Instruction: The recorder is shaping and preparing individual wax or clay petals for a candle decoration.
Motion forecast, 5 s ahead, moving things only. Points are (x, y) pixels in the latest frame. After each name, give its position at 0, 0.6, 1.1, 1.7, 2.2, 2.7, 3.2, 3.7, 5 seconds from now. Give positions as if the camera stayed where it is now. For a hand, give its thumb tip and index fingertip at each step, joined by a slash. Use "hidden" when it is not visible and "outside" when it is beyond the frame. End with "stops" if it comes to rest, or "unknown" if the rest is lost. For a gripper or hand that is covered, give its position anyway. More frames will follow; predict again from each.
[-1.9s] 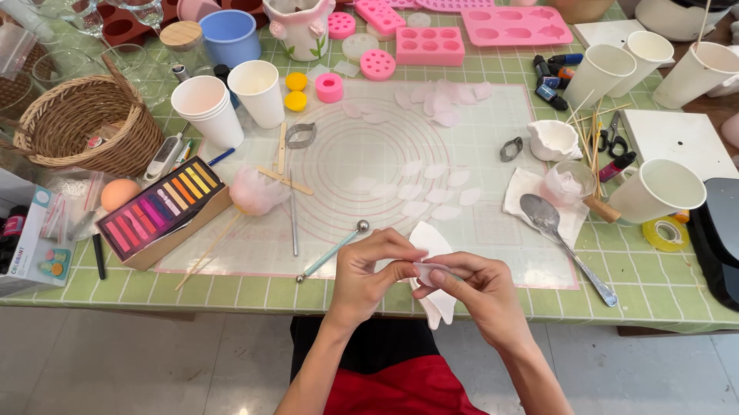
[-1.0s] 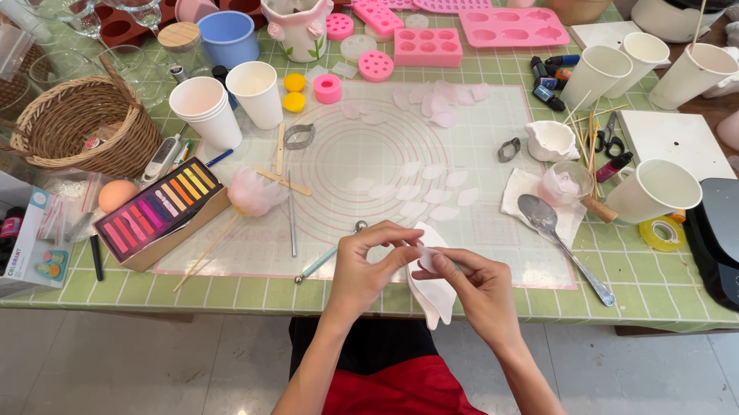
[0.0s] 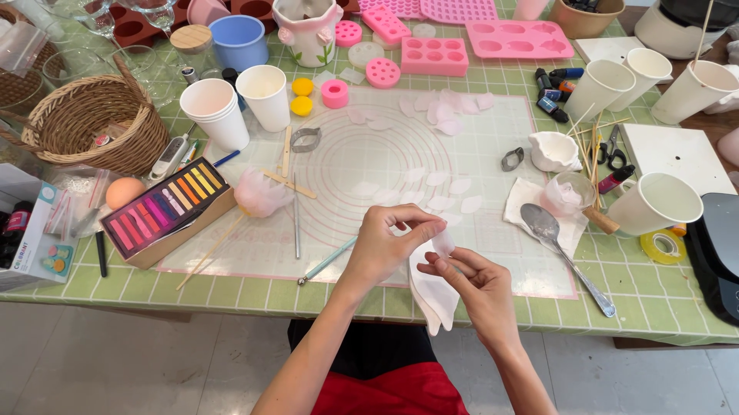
pale pink petal: (443, 241) (392, 159) (357, 134) stops
pale pink petal: (366, 189) (366, 189) (366, 189) hidden hidden hidden (365, 180) (409, 264) hidden
white leaf-shaped veiner mold half: (435, 285) (435, 285) (435, 285) (435, 285) (435, 285) (435, 285) (433, 273) (445, 257) (482, 259)
left hand: (437, 228)/(442, 224) (389, 142)/(390, 143) (357, 123)/(351, 123) (364, 177)/(374, 175) (360, 189)/(374, 184) (356, 188)/(372, 185) (363, 183)/(363, 180) (414, 256)/(414, 254) (430, 277)/(427, 273)
right hand: (441, 264)/(433, 247) (465, 251)/(454, 244) (486, 256)/(472, 252) (485, 256)/(473, 251) (483, 257)/(472, 252) (481, 255)/(471, 249) (416, 312)/(438, 251) (449, 280)/(458, 243) (500, 281)/(502, 257)

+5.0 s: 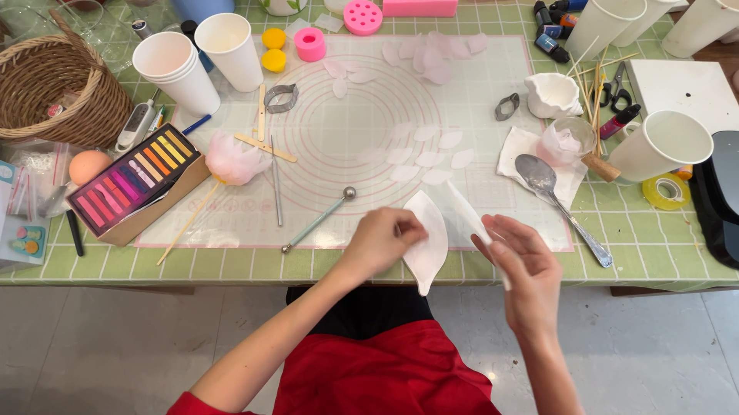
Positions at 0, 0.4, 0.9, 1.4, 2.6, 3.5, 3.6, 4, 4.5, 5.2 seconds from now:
white leaf-shaped veiner mold half: (473, 224) (436, 223) (404, 194) (400, 201) (426, 238) (427, 242) (425, 240) (424, 242) stops
left hand: (422, 244)/(418, 240) (424, 219)/(418, 199) (383, 189)/(381, 170) (379, 190)/(380, 172) (413, 230)/(409, 203) (410, 244)/(407, 219) (414, 273)/(422, 261) (422, 305)/(430, 281) (417, 295)/(428, 283) (415, 295)/(418, 285)
right hand: (493, 245)/(496, 219) (429, 262)/(444, 229) (432, 272)/(446, 239) (422, 285)/(431, 250) (447, 255)/(452, 246) (449, 264)/(460, 246) (441, 301)/(442, 264) (441, 292)/(431, 272) (441, 294)/(433, 277) (442, 288)/(433, 276)

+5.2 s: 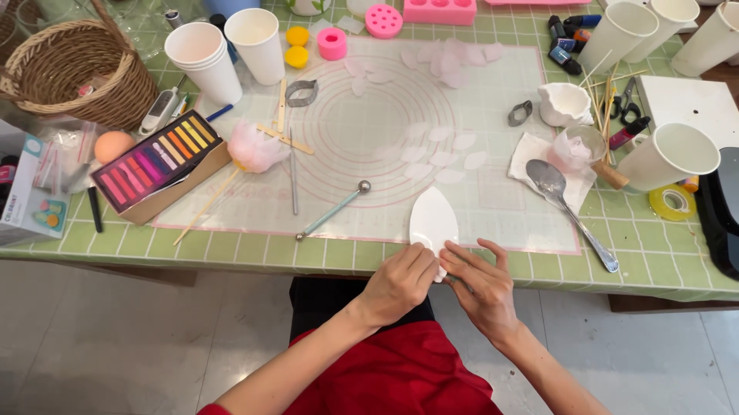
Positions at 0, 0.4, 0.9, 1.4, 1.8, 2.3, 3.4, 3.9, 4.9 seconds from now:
left hand: (425, 278)/(428, 268) (421, 275)/(431, 262) (424, 274)/(429, 264) (427, 273)/(429, 268) (425, 272)/(433, 254) (425, 265)/(427, 260) (423, 261)/(426, 253) (418, 250)/(421, 246) (424, 257)/(429, 247)
right hand: (451, 274)/(443, 261) (455, 272)/(444, 261) (452, 276)/(445, 261) (460, 275)/(444, 269) (460, 270)/(446, 260) (462, 267)/(443, 249) (459, 261)/(443, 241) (457, 258)/(440, 239) (452, 255)/(439, 236)

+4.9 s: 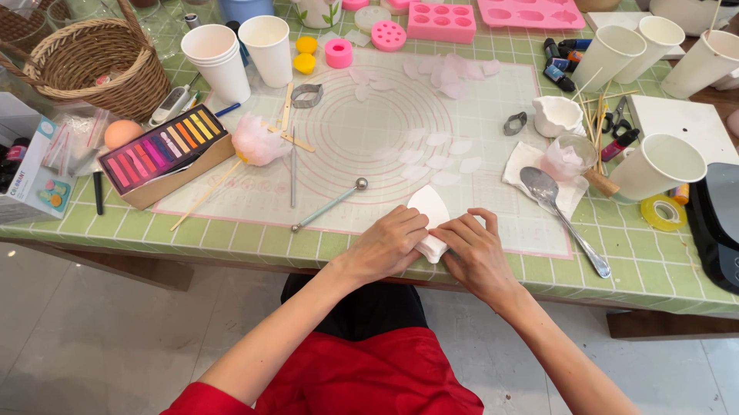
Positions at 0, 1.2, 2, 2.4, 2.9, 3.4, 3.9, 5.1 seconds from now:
pale pink petal: hidden hidden (427, 245) (426, 236) (432, 241) (506, 237) (457, 242) (474, 221)
white leaf-shaped veiner mold half: (430, 220) (427, 231) (427, 195) (433, 199) (433, 200) (442, 208) stops
left hand: (419, 252)/(424, 240) (433, 306)/(431, 267) (396, 187)/(406, 201) (430, 214)/(427, 222) (433, 217)/(429, 224) (438, 257)/(431, 254) (451, 233)/(454, 237) (463, 207)/(462, 209)
right hand: (446, 251)/(434, 231) (461, 278)/(435, 237) (441, 244)/(427, 235) (439, 235)/(421, 250) (441, 250)/(429, 258) (515, 254)/(497, 254) (468, 264)/(464, 239) (500, 208)/(471, 183)

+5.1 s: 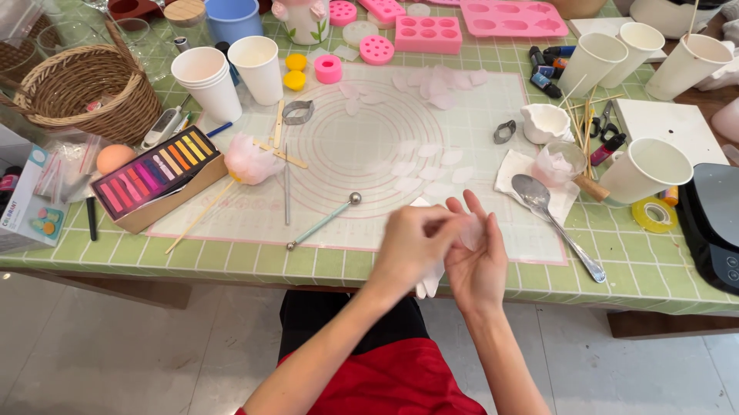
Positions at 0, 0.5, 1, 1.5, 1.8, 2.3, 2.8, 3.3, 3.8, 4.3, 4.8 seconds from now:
pale pink petal: (470, 233) (437, 248) (455, 267) (472, 257) (474, 252) (484, 257) (485, 258) (484, 259) (485, 255) stops
teal ball-tipped modeling tool: (323, 222) (323, 222) (323, 222) (340, 212) (367, 214) (450, 257) (452, 244) (447, 253) (448, 244) (442, 248) (452, 252)
left hand: (459, 219)/(458, 221) (431, 238)/(423, 232) (431, 240)/(434, 223) (348, 224)/(339, 215) (372, 217)/(366, 210) (448, 267)/(441, 262) (448, 253)/(440, 259) (444, 260)/(434, 263) (443, 246)/(440, 256) (438, 256)/(428, 261) (449, 255)/(444, 259)
right hand: (496, 217)/(466, 193) (472, 216)/(420, 208) (502, 218)/(423, 199) (524, 213)/(445, 189) (520, 210)/(453, 186) (543, 217)/(464, 189) (540, 216)/(472, 191) (547, 219)/(467, 198) (541, 211)/(473, 192) (544, 215)/(468, 196) (537, 209)/(473, 192)

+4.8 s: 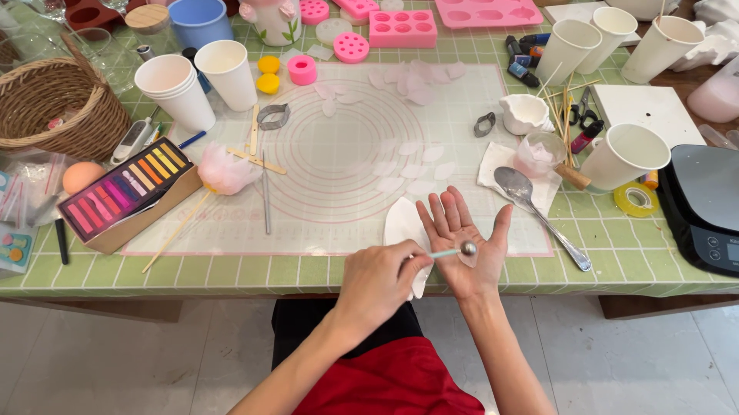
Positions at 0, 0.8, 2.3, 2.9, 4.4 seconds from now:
pale pink petal: (466, 251) (463, 250) (431, 244) (426, 249) (397, 242)
teal ball-tipped modeling tool: (428, 256) (425, 255) (303, 221) stops
left hand: (428, 258)/(424, 261) (430, 245)/(410, 267) (382, 219)/(383, 205) (417, 234)/(412, 231) (386, 231)/(393, 226)
right hand: (516, 204)/(451, 190) (526, 215)/(442, 198) (485, 198)/(413, 174) (469, 197)/(402, 182) (405, 246)/(394, 239)

